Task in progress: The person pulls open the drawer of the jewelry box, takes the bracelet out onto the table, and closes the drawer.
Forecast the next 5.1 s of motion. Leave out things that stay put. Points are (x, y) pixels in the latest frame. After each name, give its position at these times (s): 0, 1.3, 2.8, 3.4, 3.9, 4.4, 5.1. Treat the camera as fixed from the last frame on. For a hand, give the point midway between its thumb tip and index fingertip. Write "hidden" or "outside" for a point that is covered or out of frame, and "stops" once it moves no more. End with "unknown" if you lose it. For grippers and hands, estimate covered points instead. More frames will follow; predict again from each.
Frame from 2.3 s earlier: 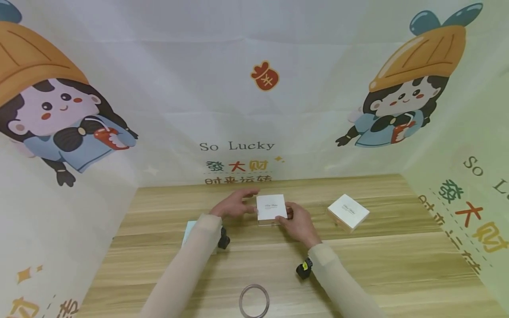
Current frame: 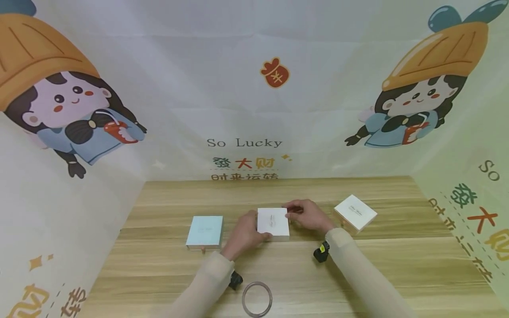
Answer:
left hand: (260, 222) (273, 219) stops
right hand: (276, 207) (281, 217) (282, 220) (283, 220) stops

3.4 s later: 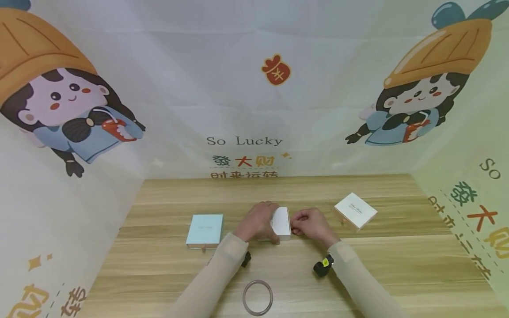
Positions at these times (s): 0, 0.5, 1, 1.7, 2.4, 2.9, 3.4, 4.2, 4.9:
right hand: (283, 219) (284, 219) (284, 219) (287, 219) (289, 218) (291, 218) (293, 218) (296, 217) (302, 217)

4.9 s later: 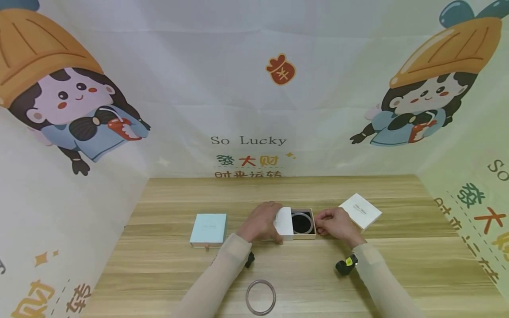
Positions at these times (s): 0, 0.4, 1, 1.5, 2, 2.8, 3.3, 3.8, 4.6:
right hand: (305, 217) (308, 217) (308, 217) (308, 217) (308, 213) (292, 215) (288, 217) stops

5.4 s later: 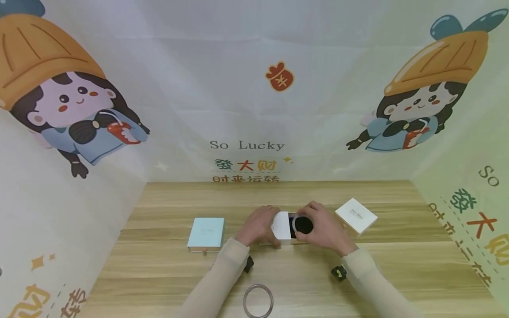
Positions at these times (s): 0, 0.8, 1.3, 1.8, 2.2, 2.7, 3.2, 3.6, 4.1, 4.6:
translucent gray bangle bracelet: (304, 224) (296, 258) (294, 283) (292, 298) stops
right hand: (288, 219) (280, 249) (278, 275) (275, 290) (274, 290) (275, 271) (281, 240) (291, 220) (307, 213) (306, 220)

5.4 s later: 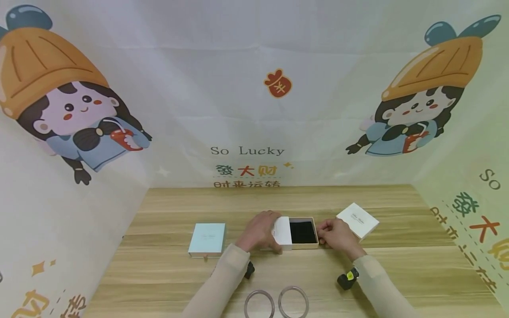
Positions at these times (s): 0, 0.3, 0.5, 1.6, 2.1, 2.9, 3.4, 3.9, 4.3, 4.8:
white jewelry box with sliding drawer: (289, 232) (289, 232) (287, 232) (286, 232) (285, 232) (282, 232) (281, 232) (279, 232) stops
right hand: (307, 226) (306, 227) (303, 227) (300, 227) (298, 227) (293, 228) (289, 228) (287, 228) stops

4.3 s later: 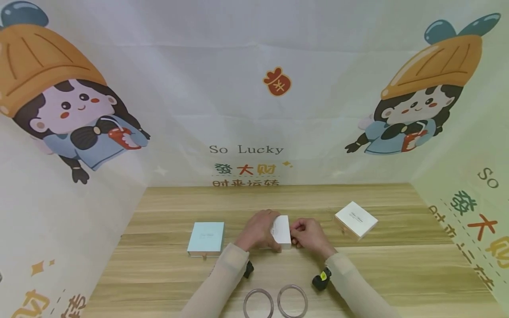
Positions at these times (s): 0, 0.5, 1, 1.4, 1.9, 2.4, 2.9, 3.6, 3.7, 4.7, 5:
white jewelry box with sliding drawer: (276, 231) (275, 230) (274, 230) (274, 230) (274, 230) (274, 230) (273, 231) (268, 233) (267, 234) (261, 236) (261, 237)
left hand: (273, 227) (274, 224) (263, 216) (261, 227) (262, 230) (260, 229) (256, 225) (250, 222) (249, 221) (246, 221) (252, 218)
right hand: (282, 226) (282, 226) (283, 216) (279, 214) (275, 218) (276, 220) (276, 224) (273, 233) (272, 235) (267, 240) (274, 230)

